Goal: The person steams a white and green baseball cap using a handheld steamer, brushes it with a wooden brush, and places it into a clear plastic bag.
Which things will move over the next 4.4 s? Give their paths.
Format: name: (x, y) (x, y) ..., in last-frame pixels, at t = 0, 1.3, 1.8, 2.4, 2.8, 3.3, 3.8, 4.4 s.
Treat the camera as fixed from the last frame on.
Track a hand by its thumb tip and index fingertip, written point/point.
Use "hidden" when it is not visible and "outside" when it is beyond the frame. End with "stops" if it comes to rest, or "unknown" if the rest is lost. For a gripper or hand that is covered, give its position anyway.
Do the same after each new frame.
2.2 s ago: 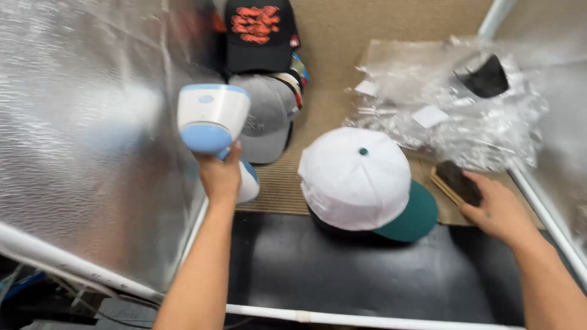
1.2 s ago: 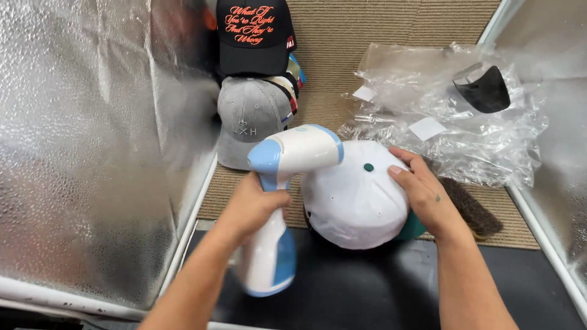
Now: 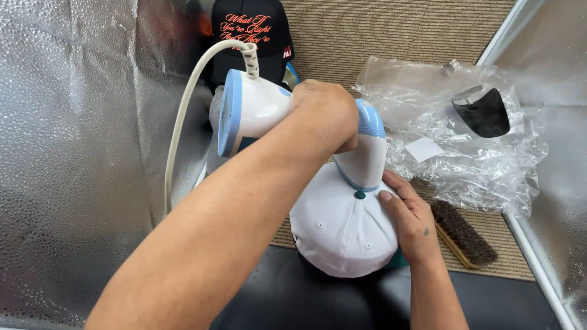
white and blue handheld steamer: (298, 117) (315, 116) (260, 122) (310, 119) (257, 126) (307, 120) (241, 129) (296, 119)
left hand: (333, 131)/(331, 129) (360, 135)/(348, 119) (290, 140)/(289, 138) (343, 135)/(340, 129) (287, 141)/(286, 135) (333, 143)/(333, 139) (275, 156)/(273, 139) (330, 144)/(330, 133)
right hand: (383, 189)/(379, 172) (400, 196)/(385, 175) stops

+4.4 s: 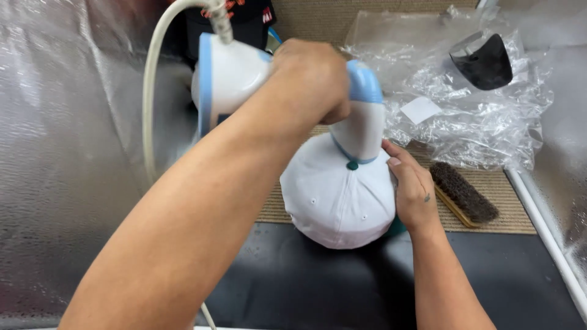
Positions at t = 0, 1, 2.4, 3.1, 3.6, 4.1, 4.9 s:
white and blue handheld steamer: (280, 87) (240, 121) (252, 98) (226, 212) (258, 207) (259, 212) (199, 217)
white and green baseball cap: (339, 192) (343, 192) (340, 191) (350, 185) stops
left hand: (318, 112)/(319, 100) (284, 116)/(276, 109) (294, 100)/(284, 93) (283, 208)/(289, 203) (332, 201)/(332, 190) (339, 208)/(338, 204) (269, 205)/(276, 203)
right hand: (397, 162)/(383, 143) (396, 163)/(378, 142) (396, 161)/(378, 140) (368, 145)/(358, 133) (376, 144)/(358, 137) (376, 141)/(358, 137) (375, 139)/(358, 136)

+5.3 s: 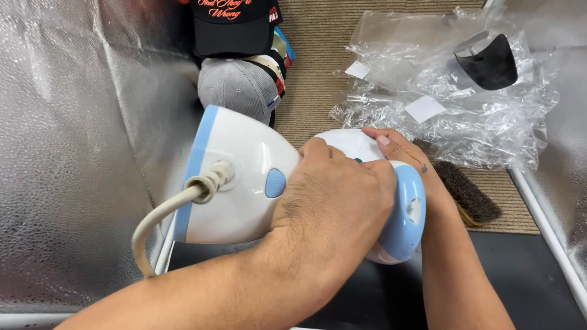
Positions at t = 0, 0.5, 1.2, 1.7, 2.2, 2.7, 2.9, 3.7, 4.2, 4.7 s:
white and blue handheld steamer: (293, 188) (201, 214) (217, 202) (274, 193) (185, 212) (269, 187) (266, 203) (245, 237) (233, 202) (240, 214)
left hand: (356, 195)/(360, 181) (263, 204)/(272, 198) (271, 201)/(284, 186) (348, 190)/(348, 187) (229, 209)/(229, 188) (283, 163)/(280, 161) (277, 179)/(276, 177) (265, 209)/(257, 218) (269, 192)/(245, 164) (271, 190)/(267, 182)
right hand: (379, 135)/(359, 135) (378, 135)/(361, 134) (379, 137)/(362, 134) (381, 138)/(363, 133) (380, 144)/(362, 134) (399, 214)/(408, 188) (398, 211)/(400, 177) (384, 124)/(376, 117) (358, 116)/(353, 122) (358, 117)/(353, 122)

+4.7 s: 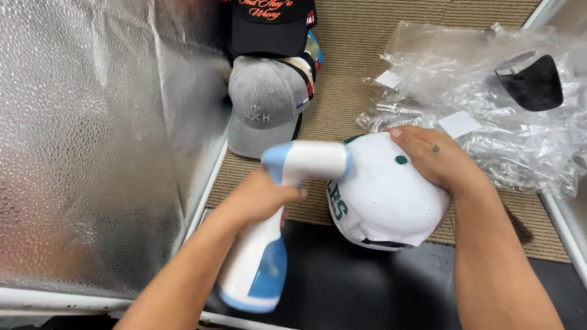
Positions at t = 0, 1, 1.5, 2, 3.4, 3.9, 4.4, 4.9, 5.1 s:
white and blue handheld steamer: (269, 216) (258, 231) (250, 199) (259, 207) (279, 233) (271, 230) (265, 244) (270, 216) (265, 232)
left hand: (303, 195)/(296, 186) (292, 215)/(287, 213) (294, 199)/(281, 178) (310, 181)/(316, 179) (306, 205)/(301, 208) (303, 209)/(296, 208) (299, 223)/(293, 220) (302, 202)/(296, 202) (298, 216)/(292, 215)

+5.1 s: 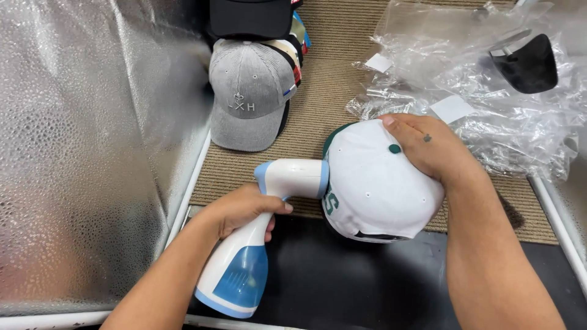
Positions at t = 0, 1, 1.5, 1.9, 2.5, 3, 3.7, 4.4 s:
white and blue handheld steamer: (253, 229) (252, 235) (285, 196) (254, 238) (273, 232) (271, 231) (256, 228) (261, 223)
left hand: (288, 211)/(282, 210) (286, 214)/(279, 213) (323, 188)/(303, 166) (269, 230)/(267, 216) (285, 225)/(292, 228) (279, 223)/(287, 229) (267, 222)/(275, 226) (267, 218)/(275, 223)

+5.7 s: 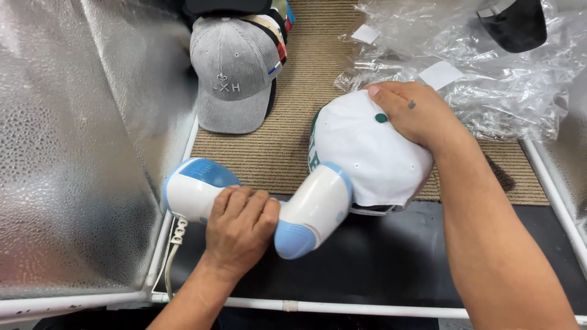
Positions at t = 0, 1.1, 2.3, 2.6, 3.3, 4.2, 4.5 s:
white and blue handheld steamer: (255, 206) (256, 237) (285, 242) (260, 195) (266, 99) (279, 132) (255, 168)
white and green baseball cap: (371, 151) (372, 153) (371, 153) (371, 152) (369, 157) (377, 162) (374, 157)
left hand: (263, 201)/(273, 206) (286, 207)/(271, 198) (298, 212)/(296, 223) (284, 162)/(280, 173) (317, 97)/(300, 73) (325, 129)/(339, 113) (324, 153)/(334, 148)

